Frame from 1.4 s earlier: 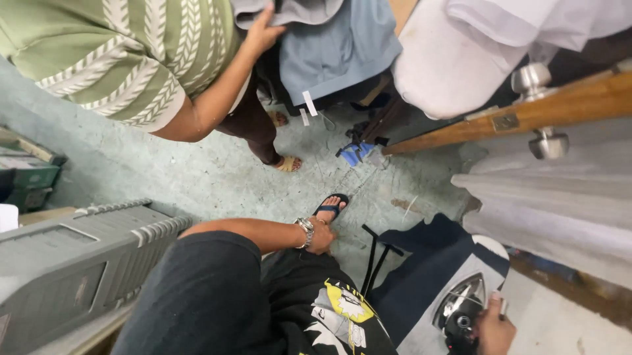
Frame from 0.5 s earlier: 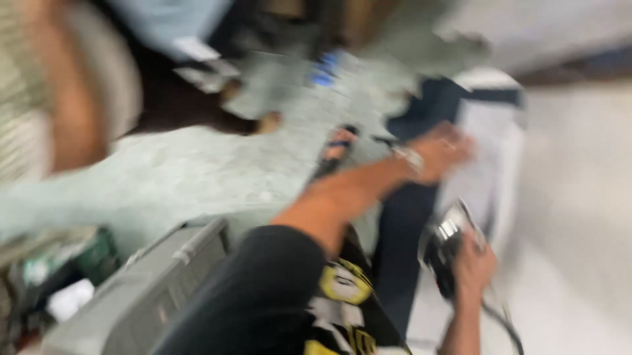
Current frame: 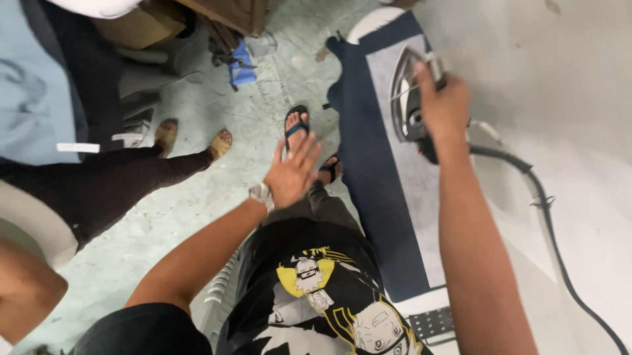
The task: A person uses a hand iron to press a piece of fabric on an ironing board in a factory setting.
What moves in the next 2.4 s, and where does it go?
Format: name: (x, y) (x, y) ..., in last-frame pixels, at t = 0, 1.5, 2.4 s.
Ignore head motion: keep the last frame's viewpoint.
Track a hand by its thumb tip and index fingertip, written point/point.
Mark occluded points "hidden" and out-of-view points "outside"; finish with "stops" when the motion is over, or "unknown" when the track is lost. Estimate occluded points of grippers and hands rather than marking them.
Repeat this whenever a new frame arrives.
black and silver steam iron: (415, 99) (410, 127) (425, 191)
left hand: (318, 171)/(323, 144) (287, 158)/(285, 146) (358, 152)/(355, 145)
right hand: (416, 65)/(431, 91) (406, 73)/(417, 108) (429, 169)/(438, 171)

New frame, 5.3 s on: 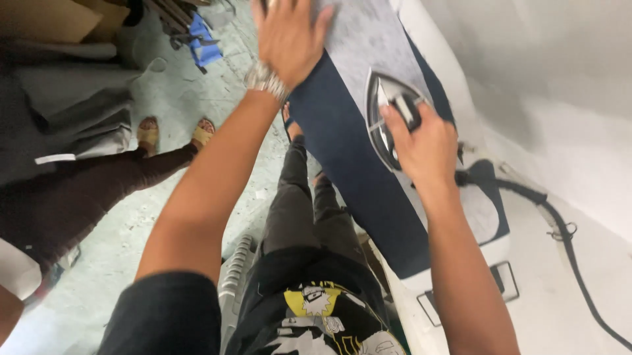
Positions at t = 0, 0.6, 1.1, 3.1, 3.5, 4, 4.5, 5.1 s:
black and silver steam iron: (397, 120) outside outside (413, 145) (380, 102) (415, 179) (417, 182) (423, 189)
left hand: (323, 13)/outside (276, 36)/(259, 8) (274, 32)/(262, 6) unknown
right hand: (385, 106)/(411, 117) outside outside (399, 135)/(421, 149) (355, 90)/(386, 96) (392, 179)/(414, 180) (394, 182)/(417, 184) (394, 190)/(409, 183)

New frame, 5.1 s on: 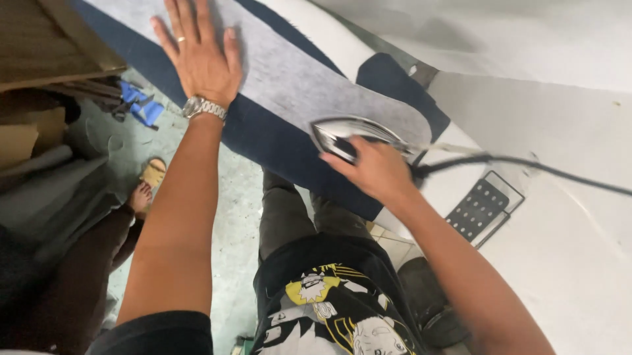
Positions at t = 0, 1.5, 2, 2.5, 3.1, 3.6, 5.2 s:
black and silver steam iron: (357, 144) (402, 133) (399, 126) (414, 127) (420, 130) (389, 152) (393, 126)
left hand: (230, 28)/outside (254, 34)/(232, 19) (327, 84)/(303, 47) (319, 88)/(294, 54) (315, 85)/(292, 52) unknown
right hand: (325, 159)/(348, 144) (392, 132)/(404, 123) (389, 113)/(411, 117) (410, 113)/(431, 99) (420, 117)/(440, 103) (362, 174)/(384, 163) (390, 121)/(414, 108)

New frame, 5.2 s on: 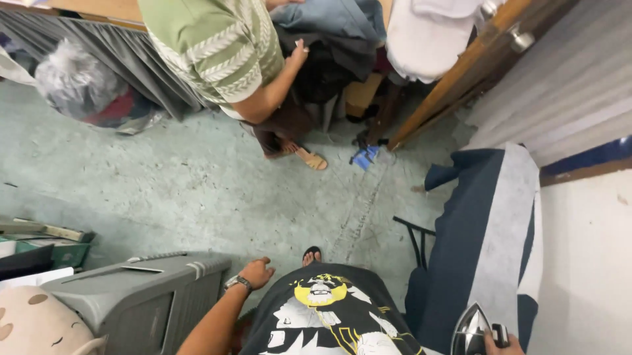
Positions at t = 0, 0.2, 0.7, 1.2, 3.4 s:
black and silver steam iron: (476, 333) (480, 338) (481, 341) (473, 345) (497, 271)
left hand: (278, 269)/(272, 260) (296, 279)/(289, 281) (347, 248)/(341, 244) (437, 264)/(437, 258) (511, 179)/(514, 170)
right hand: (485, 327)/(496, 345) (489, 325)/(503, 344) (490, 325)/(499, 347) (480, 327)/(487, 348) (491, 258)/(487, 276)

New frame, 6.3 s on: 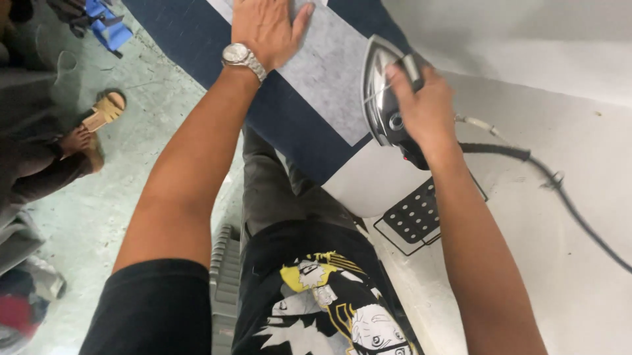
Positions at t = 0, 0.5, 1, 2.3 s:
black and silver steam iron: (392, 95) (329, 81) (342, 103) (358, 97)
right hand: (395, 64)/(401, 88) (299, 79)/(328, 81) (319, 89)/(343, 90) (353, 91)/(378, 90)

